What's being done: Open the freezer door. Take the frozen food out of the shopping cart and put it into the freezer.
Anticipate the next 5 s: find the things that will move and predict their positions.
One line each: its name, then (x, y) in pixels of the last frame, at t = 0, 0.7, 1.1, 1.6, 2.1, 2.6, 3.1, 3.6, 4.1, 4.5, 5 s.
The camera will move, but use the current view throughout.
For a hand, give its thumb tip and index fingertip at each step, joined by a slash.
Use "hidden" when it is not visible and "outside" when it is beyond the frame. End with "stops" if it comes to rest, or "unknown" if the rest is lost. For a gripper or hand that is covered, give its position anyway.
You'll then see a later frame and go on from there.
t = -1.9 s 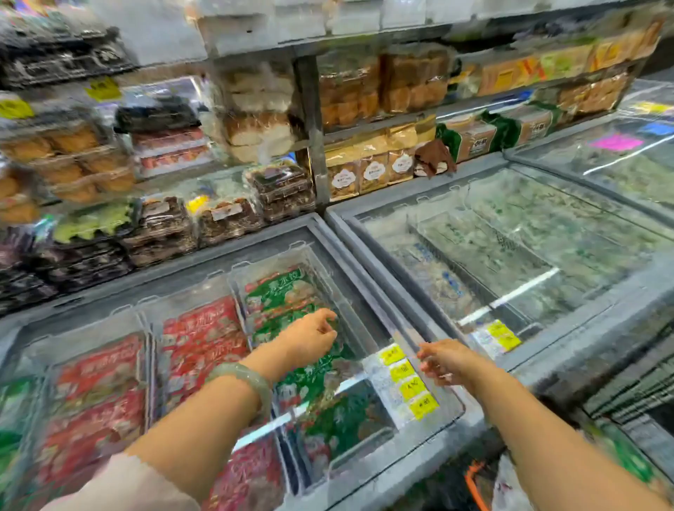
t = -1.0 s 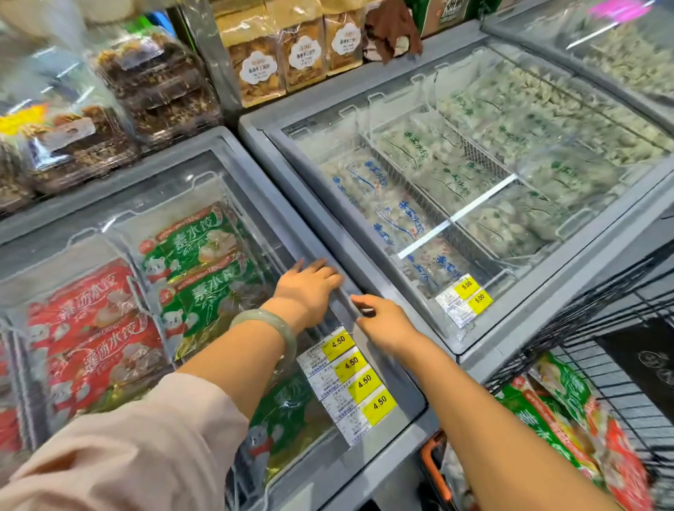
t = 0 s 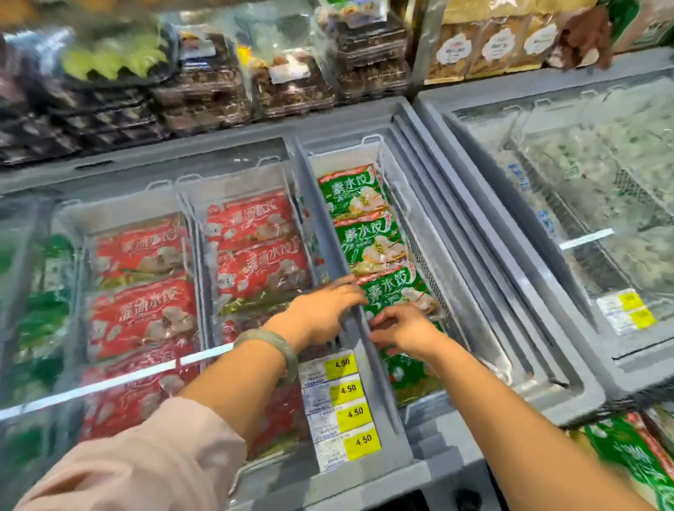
sliding glass freezer door: (158, 321) outside outside outside (44, 262) stops
green bag of frozen dumplings: (629, 455) (629, 455) (629, 455) (629, 455) (629, 455) (629, 455) (629, 455) (629, 455) (644, 470) (647, 492) outside
left hand: (333, 310)/(364, 295) (107, 390)/(131, 361) outside/(30, 394) outside (15, 411)/(41, 398) (364, 400)/(353, 404) (670, 494)/(653, 504) (673, 454)/outside (629, 453)/(641, 468) (653, 452)/(669, 465) outside
right hand: (367, 343)/(370, 334) (108, 423)/(149, 382) outside/(44, 403) outside/(25, 426) (237, 398)/(243, 410) outside outside outside (671, 496)/outside outside outside

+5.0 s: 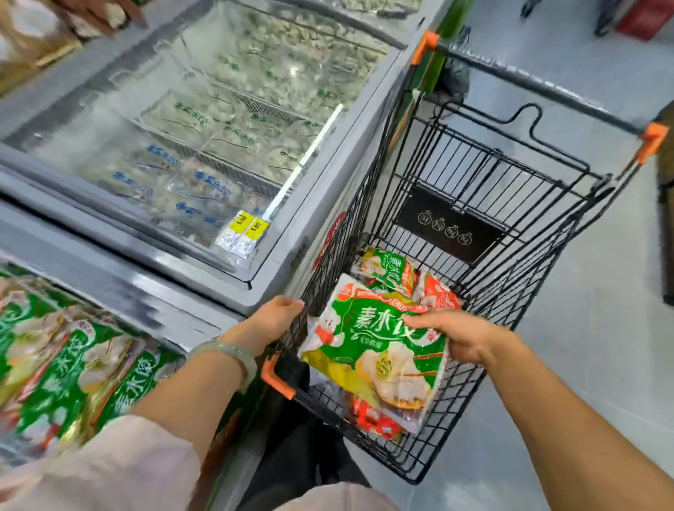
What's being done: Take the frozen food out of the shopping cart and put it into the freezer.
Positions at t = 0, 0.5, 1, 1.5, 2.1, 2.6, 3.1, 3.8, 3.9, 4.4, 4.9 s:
green bag of frozen dumplings: (377, 348) (297, 335) (124, 383) outside (60, 340) outside outside outside stops
left hand: (302, 299)/(299, 309) (201, 323)/(238, 326) outside outside outside outside outside outside outside outside (276, 313)/(283, 321)
right hand: (396, 324)/(389, 322) (297, 329)/(274, 315) (107, 336)/(99, 335) outside outside outside outside outside outside (170, 367)/(165, 373) (398, 361)/(394, 370)

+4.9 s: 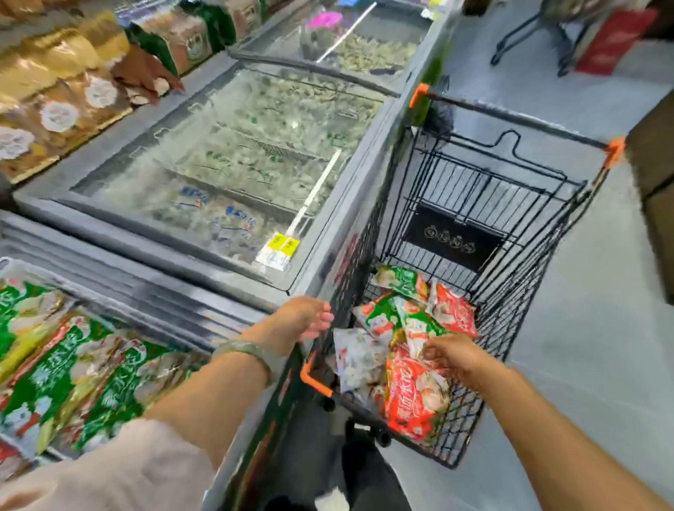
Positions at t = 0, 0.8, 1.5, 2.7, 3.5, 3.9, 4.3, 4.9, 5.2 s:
green bag of frozen dumplings: (401, 282) (401, 282) (406, 269) (297, 341) (108, 389) (101, 389) (74, 384) (51, 363) (58, 364)
left hand: (322, 305)/(330, 309) (376, 294)/(381, 298) (382, 280)/(384, 287) (208, 326)/(242, 351) outside outside/(3, 438) outside outside outside
right hand: (427, 343)/(425, 350) (422, 291)/(425, 299) (426, 271)/(427, 265) (276, 287)/(257, 305) (85, 321)/(78, 353) (118, 343)/(114, 357) (118, 350)/(116, 359) (85, 304)/(81, 312) (117, 320)/(111, 326)

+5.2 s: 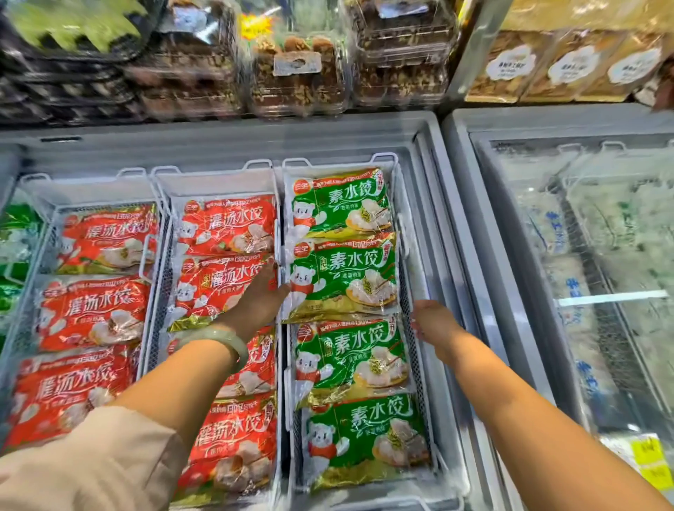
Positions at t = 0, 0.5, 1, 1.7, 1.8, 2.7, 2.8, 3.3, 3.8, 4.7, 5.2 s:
green bag of frozen dumplings: outside outside outside outside outside outside outside outside outside outside (464, 460)
left hand: (290, 280)/(272, 260) (288, 341)/(295, 340) (367, 464)/(373, 463) outside outside outside outside outside outside outside (376, 409)/(399, 423)
right hand: (419, 316)/(408, 310) (424, 369)/(414, 365) outside outside outside outside outside outside outside outside outside/(560, 509)

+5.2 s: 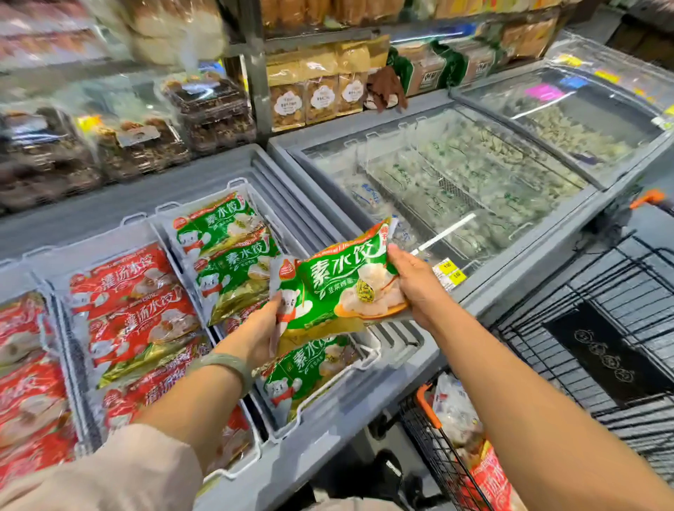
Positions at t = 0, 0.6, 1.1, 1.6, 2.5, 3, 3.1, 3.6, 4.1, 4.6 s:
green bag of frozen dumplings: (339, 287) (289, 332) (274, 320) stops
left hand: (284, 292)/(305, 302) (233, 340)/(251, 343) (229, 331)/(230, 331) (225, 335)/(235, 331) (344, 317)/(349, 321) (477, 344)/(485, 353) (491, 356)/(500, 365) (498, 377)/(510, 377) (489, 399)/(494, 402) (514, 395)/(516, 398)
right hand: (384, 249)/(369, 260) (332, 291)/(336, 298) (314, 287)/(317, 290) (320, 297)/(314, 300) (461, 390)/(457, 394) (545, 448)/(536, 452) (552, 451)/(543, 455) (563, 433)/(558, 432) (530, 439)/(523, 438) (529, 444)/(523, 443)

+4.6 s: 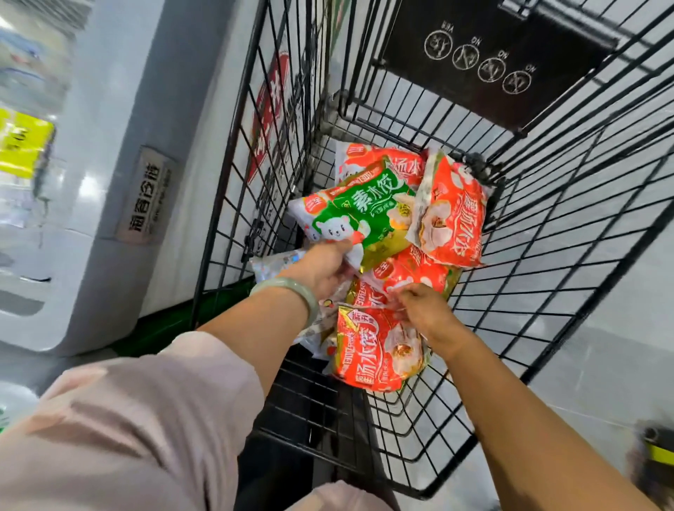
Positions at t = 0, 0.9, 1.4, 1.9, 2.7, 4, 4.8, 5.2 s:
green bag of frozen dumplings: (358, 214) (265, 302) outside outside outside outside stops
left hand: (356, 241)/(360, 244) (209, 384)/(246, 334) unknown
right hand: (399, 289)/(390, 294) (374, 311)/(368, 321) outside/(65, 419) unknown

